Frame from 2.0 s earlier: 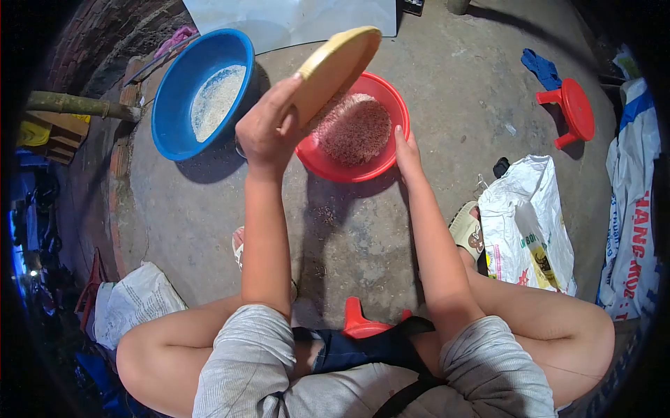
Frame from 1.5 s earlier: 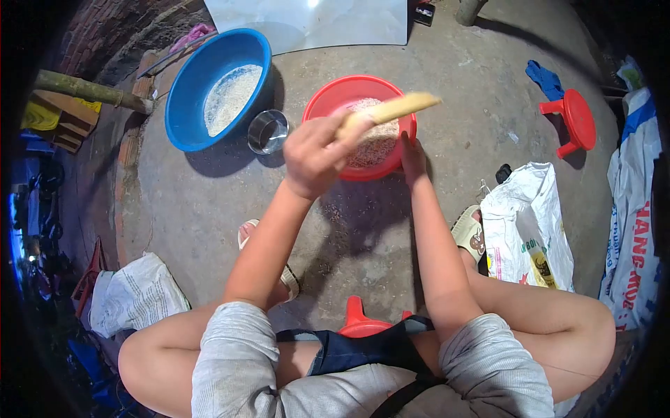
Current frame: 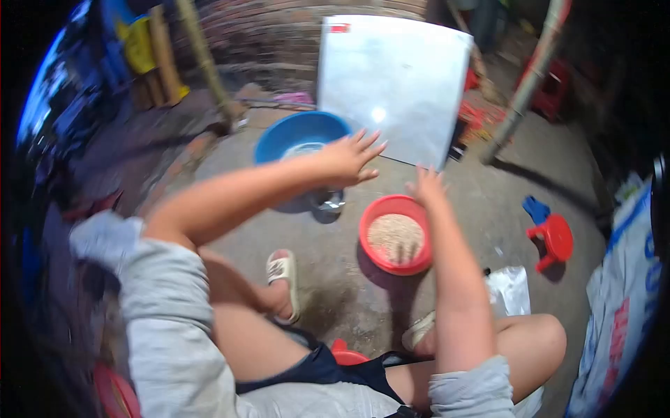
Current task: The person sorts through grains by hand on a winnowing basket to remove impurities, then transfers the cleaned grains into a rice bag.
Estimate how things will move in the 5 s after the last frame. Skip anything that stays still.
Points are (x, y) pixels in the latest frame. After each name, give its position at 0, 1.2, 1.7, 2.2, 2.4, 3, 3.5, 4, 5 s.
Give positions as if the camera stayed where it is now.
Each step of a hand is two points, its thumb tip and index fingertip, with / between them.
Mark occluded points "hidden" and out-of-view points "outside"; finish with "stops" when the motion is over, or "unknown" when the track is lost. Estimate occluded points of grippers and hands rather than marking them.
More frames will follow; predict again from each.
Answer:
left hand: (377, 174)/(383, 142) (338, 150)/(329, 116) (351, 145)/(352, 118) (328, 139)/(316, 123) (305, 142)/(290, 133) unknown
right hand: (409, 187)/(421, 164) (348, 171)/(339, 133) (356, 165)/(351, 137) (375, 171)/(381, 147) (337, 172)/(347, 141) unknown

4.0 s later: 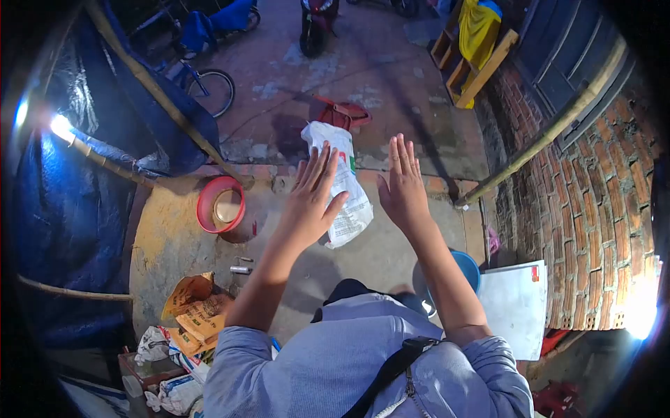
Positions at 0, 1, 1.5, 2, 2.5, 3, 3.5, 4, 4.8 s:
white rice sack with green and red print: (343, 188) (343, 188) (343, 188) (343, 188) (343, 188) (343, 188) (335, 174) (334, 189) (337, 201)
left hand: (346, 193)/(336, 150) (293, 214)/(296, 213) (274, 186)/(274, 188) (268, 143)/(275, 147) (297, 53)/(301, 46) (270, 80)/(269, 71) (314, 120)/(315, 119) (317, 131)/(311, 129) (297, 175)/(301, 178)
right hand: (383, 177)/(398, 139) (389, 176)/(389, 186) (385, 157)/(382, 168) (390, 156)/(385, 165) (306, 93)/(309, 82) (306, 86)/(316, 69) (329, 119)/(342, 112) (321, 145)/(331, 144) (327, 192)/(331, 197)

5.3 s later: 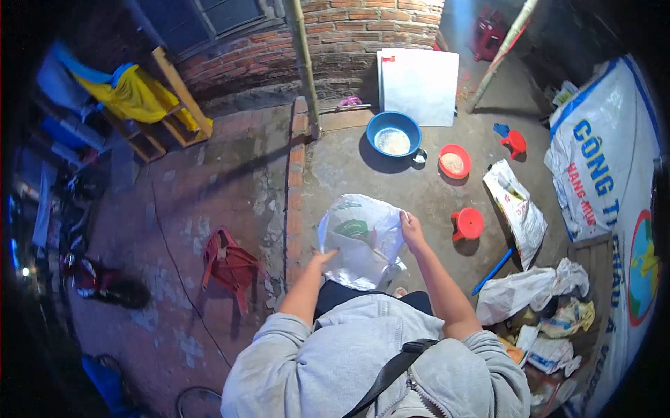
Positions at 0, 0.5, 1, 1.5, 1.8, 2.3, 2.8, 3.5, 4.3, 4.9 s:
large blue plastic basin: (394, 135) (394, 135) (394, 135) (394, 135) (394, 135) (392, 137) (383, 120) (396, 16) (464, 84) (457, 96)
white rice sack with green and red print: (362, 240) (401, 188) (444, 139) (434, 124) (425, 118) (441, 145) (435, 132) (427, 109) (429, 115) (408, 149)
left hand: (337, 248)/(318, 250) (357, 139)/(360, 149) (424, 110)/(415, 117) (406, 94)/(403, 101) (369, 91)/(374, 96) (376, 142)/(372, 151) (372, 132)/(370, 135) (367, 29)/(359, 28) (422, 40)/(427, 33) (426, 34)/(433, 25)
right hand: (401, 211)/(394, 216) (470, 158)/(461, 164) (492, 126)/(486, 132) (478, 118)/(475, 123) (469, 104)/(468, 108) (468, 101)/(472, 100) (461, 100)/(465, 100) (461, 107)/(462, 104) (469, 114)/(477, 120) (477, 153)/(483, 152)

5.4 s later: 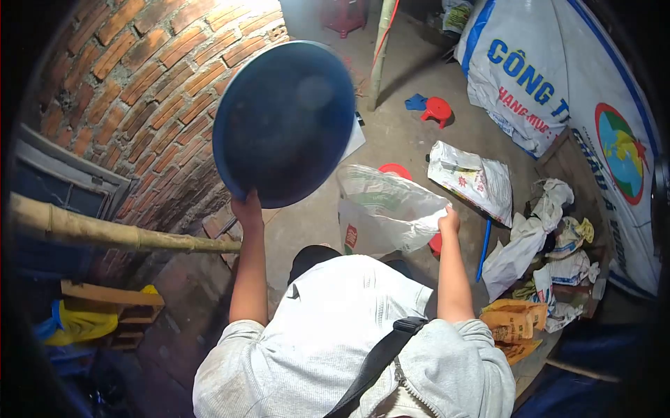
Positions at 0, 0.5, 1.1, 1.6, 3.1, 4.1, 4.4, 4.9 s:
large blue plastic basin: (285, 124) (359, 209) (254, 218) (232, 239) (245, 240) (364, 230) (384, 251) (464, 240)
white rice sack with green and red print: (385, 211) (397, 233) (389, 231) (346, 171) (266, 169) stops
left hand: (253, 187)/(247, 181) (324, 242)/(309, 227) (237, 261)/(238, 260) (219, 279)/(221, 279) (227, 279)/(228, 280) (310, 280)/(310, 286) (322, 292)/(321, 295) (393, 280)/(389, 280)
right hand: (445, 217)/(446, 206) (375, 254)/(387, 226) (378, 216)/(379, 213) (307, 159)/(303, 162) (278, 218)/(288, 218) (430, 265)/(431, 258) (453, 288)/(451, 280) (519, 316)/(516, 305)

